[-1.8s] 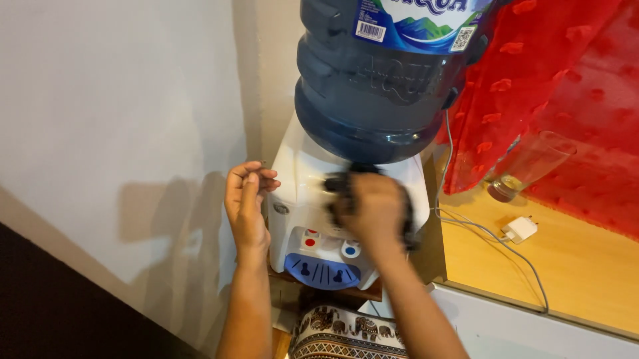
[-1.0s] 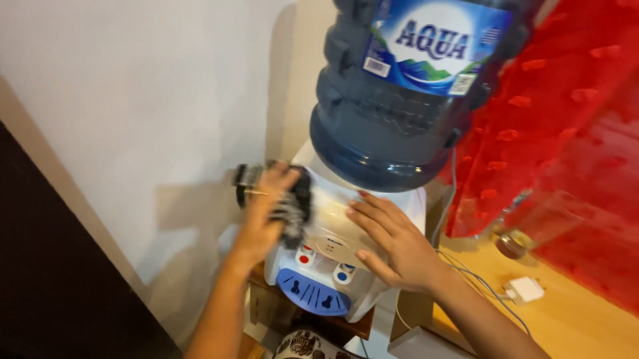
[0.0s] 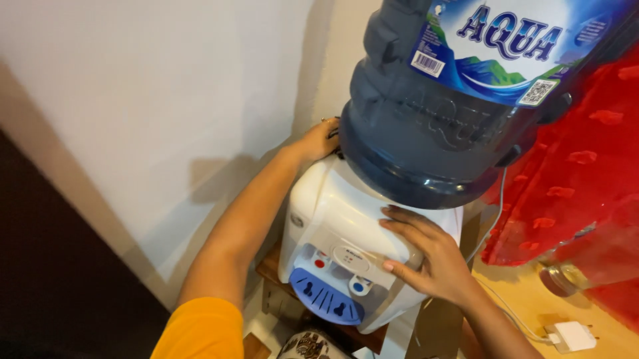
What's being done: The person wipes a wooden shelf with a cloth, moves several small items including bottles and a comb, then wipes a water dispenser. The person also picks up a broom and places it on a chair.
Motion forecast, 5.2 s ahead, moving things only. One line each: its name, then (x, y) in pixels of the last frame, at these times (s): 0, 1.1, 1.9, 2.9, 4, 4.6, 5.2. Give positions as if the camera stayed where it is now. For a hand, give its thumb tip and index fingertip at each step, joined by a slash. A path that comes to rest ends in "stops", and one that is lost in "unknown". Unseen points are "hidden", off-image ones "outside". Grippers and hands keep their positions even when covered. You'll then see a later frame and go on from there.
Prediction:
black and white plaid cloth: (337, 142) (316, 175) (330, 179) (511, 252) (450, 241) (432, 234) (401, 225)
left hand: (340, 140)/(347, 128) (329, 179)/(324, 162) (345, 190)/(341, 172) (450, 272)/(446, 222) (343, 172)/(338, 150) (338, 169)/(341, 151) (334, 170)/(343, 160)
right hand: (386, 265)/(384, 223) (380, 247)/(387, 215) (414, 237)/(402, 222) (479, 263)/(511, 231) (450, 206)/(454, 198) (420, 226)/(447, 204) (381, 218)/(375, 181)

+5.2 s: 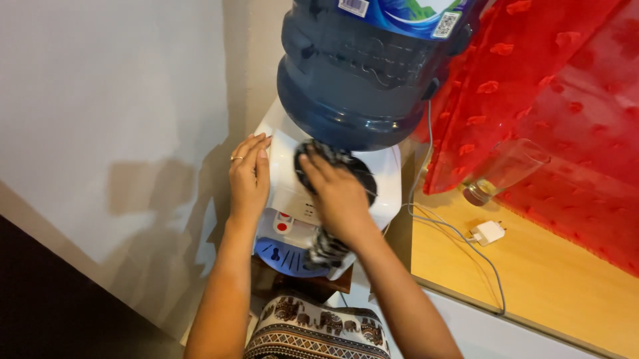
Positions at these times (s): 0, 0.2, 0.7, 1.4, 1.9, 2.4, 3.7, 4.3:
black and white plaid cloth: (336, 194) (351, 196) (377, 216) (375, 207) (325, 176) (243, 170) (233, 192) (329, 201)
left hand: (261, 151)/(268, 139) (260, 153)/(268, 142) (259, 151)/(269, 138) (262, 145)/(270, 133) (236, 141)/(241, 128) (225, 155)/(208, 124) (219, 155)/(233, 156) (321, 209)/(339, 194)
right hand: (317, 192)/(304, 155) (342, 203)/(324, 172) (379, 170)/(386, 157) (372, 169)/(374, 159) (301, 177)/(295, 144) (252, 151)/(246, 151) (361, 166)/(365, 156) (311, 235)/(351, 192)

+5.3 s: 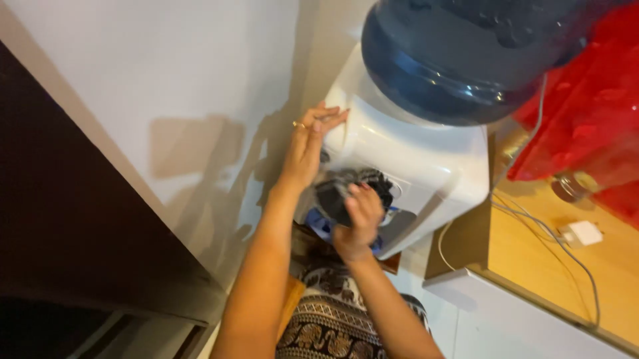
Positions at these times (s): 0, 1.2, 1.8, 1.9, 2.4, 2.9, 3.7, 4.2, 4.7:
black and white plaid cloth: (349, 195) (310, 242) (319, 233) (317, 235) (323, 233) (327, 249) (339, 248) (343, 237) (325, 245)
left hand: (320, 124)/(339, 113) (326, 111)/(345, 103) (334, 109)/(352, 102) (333, 110)/(352, 102) (336, 111)/(352, 103) (340, 117)/(354, 106) stops
right hand: (349, 208)/(350, 198) (318, 239)/(336, 222) (337, 213)/(358, 202) (341, 214)/(357, 198) (334, 230)/(337, 208) (352, 235)/(354, 213) (364, 230)/(377, 216) (331, 232)/(333, 215) (325, 227)/(326, 210)

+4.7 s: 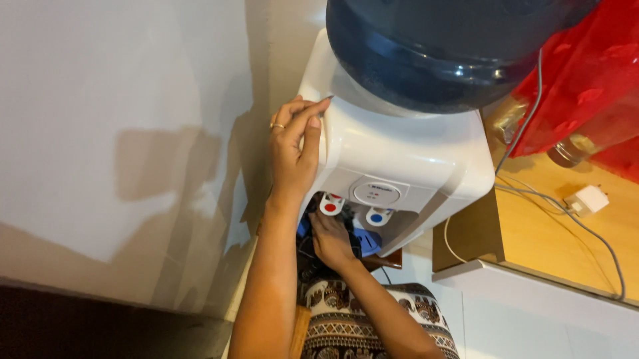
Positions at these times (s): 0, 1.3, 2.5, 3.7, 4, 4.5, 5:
black and white plaid cloth: (319, 251) (324, 241) (373, 236) (413, 273) (382, 253) (366, 212) (379, 209)
left hand: (316, 116)/(326, 101) (308, 112)/(319, 95) (311, 106)/(324, 92) (423, 272)/(396, 245) (368, 255)/(352, 251) (386, 209)/(369, 198) (396, 228)/(384, 217)
right hand: (316, 232)/(313, 213) (337, 258)/(328, 242) (396, 221)/(439, 211) (418, 264)/(411, 255) (429, 279)/(409, 258) (407, 262)/(392, 256) (392, 260)/(380, 263)

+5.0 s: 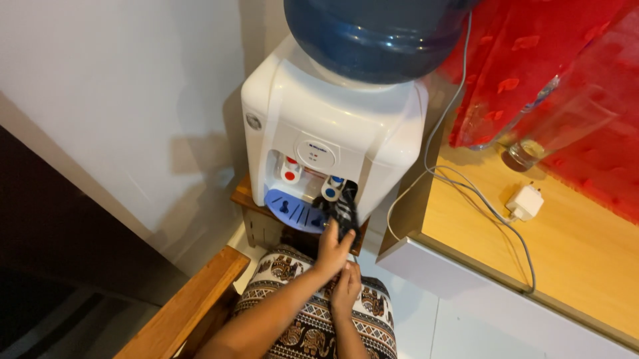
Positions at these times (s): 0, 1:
black and white plaid cloth: (341, 211) (330, 220)
left hand: (353, 231)/(346, 219) (341, 247)/(336, 249)

